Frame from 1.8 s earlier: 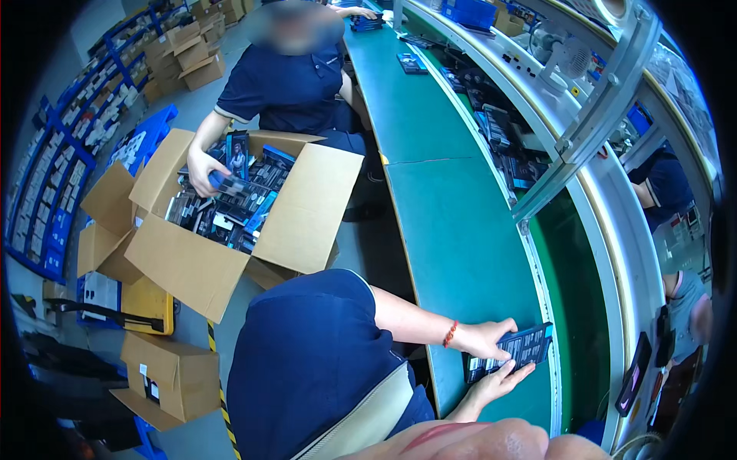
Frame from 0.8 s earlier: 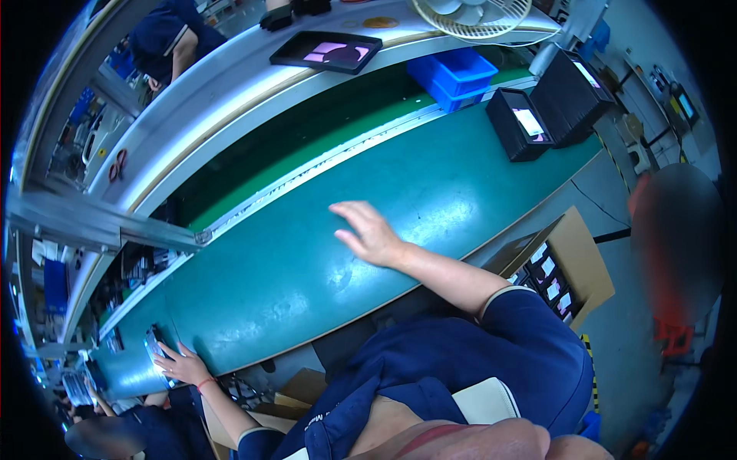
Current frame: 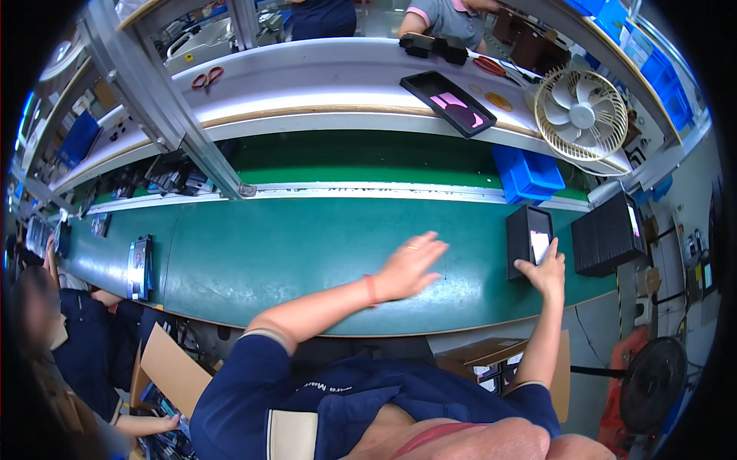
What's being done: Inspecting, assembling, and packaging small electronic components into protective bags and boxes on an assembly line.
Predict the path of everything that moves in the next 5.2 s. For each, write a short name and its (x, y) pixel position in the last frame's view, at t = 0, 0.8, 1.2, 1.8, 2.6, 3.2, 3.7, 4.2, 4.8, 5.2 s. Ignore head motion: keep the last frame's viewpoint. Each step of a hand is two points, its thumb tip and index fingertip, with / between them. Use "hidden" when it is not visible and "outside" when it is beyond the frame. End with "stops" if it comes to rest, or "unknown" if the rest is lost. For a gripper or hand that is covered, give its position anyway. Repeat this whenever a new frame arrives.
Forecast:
black tray with pink insert: hidden hidden hidden hidden (322, 259) (379, 263) stops
black tray with pink insert: hidden hidden hidden hidden hidden hidden (312, 248) (342, 274) stops
black tray with pink insert: hidden hidden hidden hidden hidden hidden hidden hidden (360, 255) (377, 261)
black tray with pink insert: hidden hidden (543, 240) (338, 255) (338, 266) (326, 253) (332, 263) (322, 262) (292, 269) (284, 272)
left hand: (435, 278)/(441, 245) (526, 286)/(520, 234) (511, 249)/(515, 245) (357, 245)/(350, 256) (369, 248)/(362, 259) (349, 240)/(347, 253) (352, 243)/(350, 254) (337, 248)/(341, 255) (298, 252)/(302, 259) (305, 255)/(310, 262)
right hand: (520, 266)/(560, 238) (532, 268)/(558, 243) (530, 272)/(557, 244) (364, 264)/(390, 253) (381, 249)/(394, 262) (352, 243)/(373, 251) (379, 240)/(390, 255) (345, 250)/(367, 257) (355, 243)/(371, 255) (305, 255)/(321, 265)

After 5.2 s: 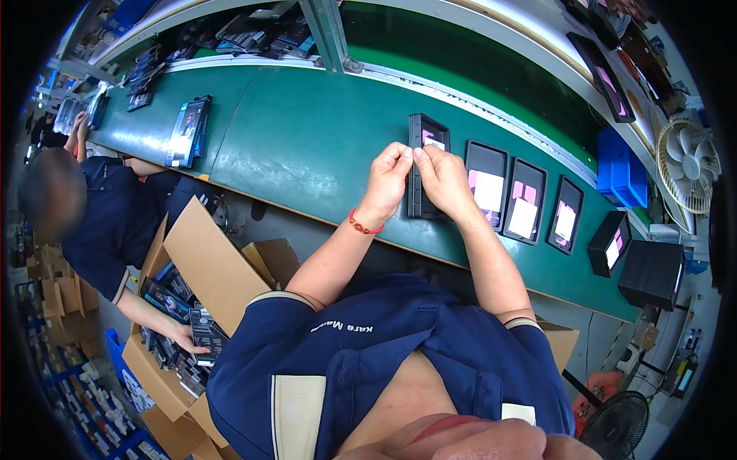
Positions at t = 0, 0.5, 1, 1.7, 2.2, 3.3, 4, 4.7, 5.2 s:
black tray with pink insert: (565, 214) (565, 214) (565, 214) (565, 214) (559, 206) (504, 181) (455, 172) stops
black tray with pink insert: hidden (417, 170) (310, 134) stops
black tray with pink insert: hidden hidden (384, 150) (390, 162) (388, 159) (272, 115) stops
black tray with pink insert: (428, 164) (396, 177) (375, 169) (322, 152) (232, 118) stops
left hand: (412, 150)/(415, 160) (378, 156)/(384, 165) (355, 154)/(361, 160) (291, 144)/(291, 153) (392, 183)/(364, 142) (481, 210)/(497, 184) (446, 214)/(444, 207) unknown
right hand: (415, 151)/(426, 167) (412, 155)/(418, 173) (359, 155)/(376, 169) (385, 153)/(399, 164) (551, 207)/(562, 212) (595, 244)/(613, 260) (597, 242)/(619, 252) (596, 252)/(617, 261) (598, 259)/(612, 268)

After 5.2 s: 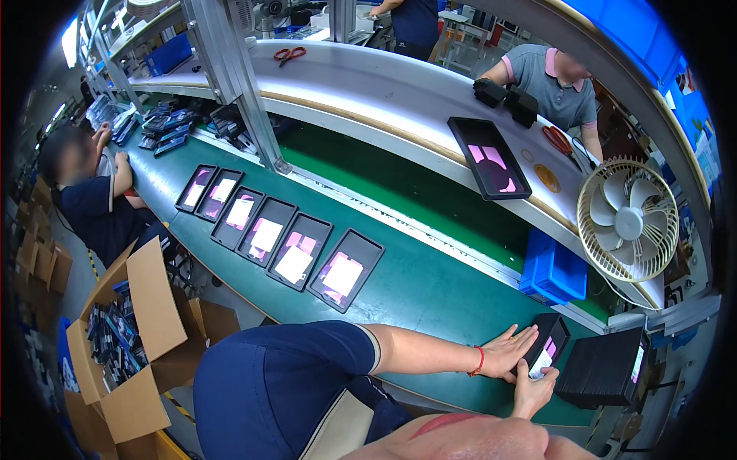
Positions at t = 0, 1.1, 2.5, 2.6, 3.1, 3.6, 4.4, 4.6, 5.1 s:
black tray with pink insert: hidden hidden hidden (417, 287) (476, 317) (476, 319) (479, 313) (474, 305) (478, 313)
black tray with pink insert: hidden (441, 310) (409, 300) (401, 306) (389, 291) (386, 294) (380, 294) stops
left hand: (513, 382)/(535, 332) (435, 305)/(431, 310) (403, 286)/(405, 296) (398, 285)/(400, 295) (386, 313)/(387, 280) (379, 308)/(396, 282) (390, 297)/(391, 278) (387, 294)/(385, 281) (379, 296)/(375, 288)
right hand: (524, 364)/(545, 373) (422, 338)/(456, 327) (408, 284)/(410, 298) (420, 289)/(420, 305) (468, 312)/(478, 323) (482, 312)/(498, 315) (494, 314)/(505, 317) (494, 311)/(503, 312) (493, 309)/(500, 310)

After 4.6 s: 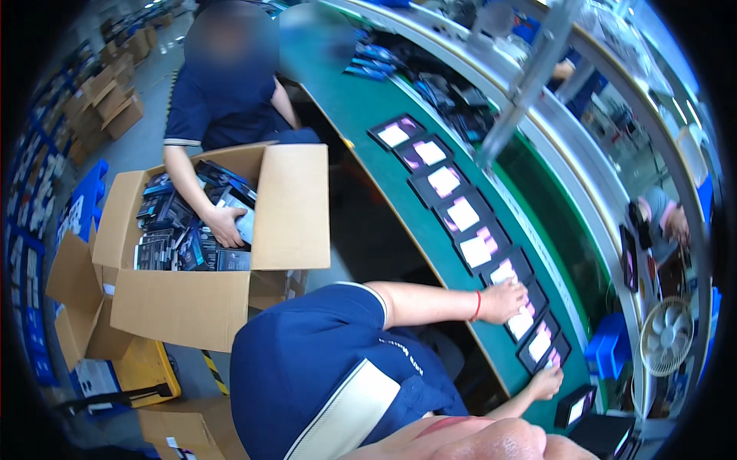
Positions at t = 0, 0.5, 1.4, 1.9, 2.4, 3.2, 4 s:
left hand: (518, 317)/(521, 307) (517, 316)/(520, 309) (515, 316)/(516, 313) (514, 315)/(513, 312) (512, 315)/(512, 312) (517, 293)/(515, 289) (528, 228)/(542, 202)
right hand: (557, 368)/(559, 372) (558, 365)/(558, 370) (551, 376)/(550, 380) (549, 376)/(549, 381) (545, 377)/(547, 381) stops

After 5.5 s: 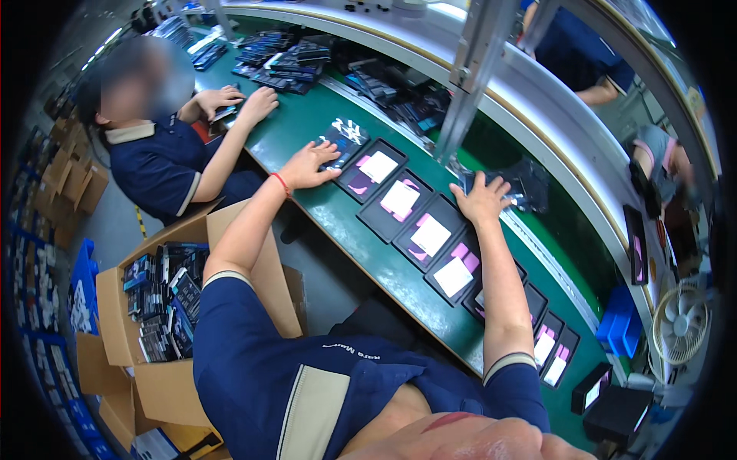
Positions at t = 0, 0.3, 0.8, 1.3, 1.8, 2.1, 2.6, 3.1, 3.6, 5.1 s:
component in silver antistatic bag: hidden hidden hidden (507, 185) (409, 169) (377, 168) (370, 165) stops
component in silver antistatic bag: (474, 184) (473, 184) (486, 199) (539, 207) (459, 186) (409, 200) (403, 210) (423, 205) stops
component in silver antistatic bag: hidden hidden hidden hidden hidden hidden hidden (512, 193) (512, 225) (461, 267)
component in silver antistatic bag: hidden hidden hidden hidden hidden hidden hidden hidden (520, 186) (492, 194)
left hand: (336, 173)/(337, 154) (336, 175)/(340, 156) (431, 190)/(438, 179) (494, 198)/(504, 173) (387, 179)/(400, 168) (359, 199)/(364, 177) (368, 197)/(368, 174) (465, 195)/(471, 183) (503, 194)/(520, 188) (472, 212)/(498, 208)
right hand: (456, 187)/(481, 173) (455, 192)/(475, 173) (466, 206)/(480, 183) (522, 223)/(529, 203) (437, 210)/(441, 189) (370, 219)/(386, 201) (389, 194)/(406, 205) (514, 209)/(518, 187) (513, 247)/(519, 225) (522, 204)/(529, 184)

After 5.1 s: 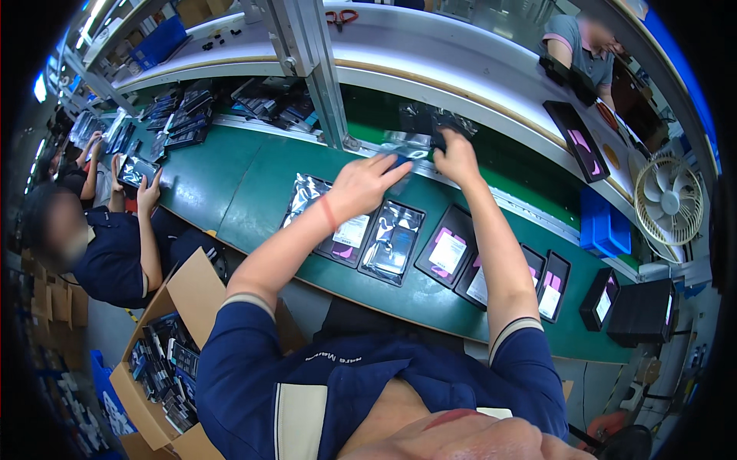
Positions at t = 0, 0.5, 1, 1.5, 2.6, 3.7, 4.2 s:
black tray with pink insert: (552, 286) (552, 286) (552, 286) (552, 286) (499, 255) (484, 255) (484, 255)
component in silver antistatic bag: (402, 155) (353, 220) (287, 206) stops
component in silver antistatic bag: (451, 129) (426, 132) (454, 242) (463, 240) (375, 216) stops
component in silver antistatic bag: hidden hidden (447, 133) (444, 133) (424, 226) (404, 237) (404, 237)
component in silver antistatic bag: hidden hidden hidden hidden (443, 133) (448, 186) (448, 242)
component in silver antistatic bag: hidden hidden hidden hidden hidden (520, 205) (489, 250)
left hand: (382, 183)/(404, 168) (364, 279)/(362, 234) (405, 212)/(411, 189) (446, 153)/(452, 134) (439, 274)/(429, 242) (431, 170)/(427, 159) (449, 260)/(454, 241)
right hand: (438, 150)/(437, 128) (423, 147)/(411, 134) (439, 277)/(450, 247) (407, 287)/(440, 245) (484, 264)/(513, 253) (520, 198)/(522, 204) (505, 263)/(505, 271)

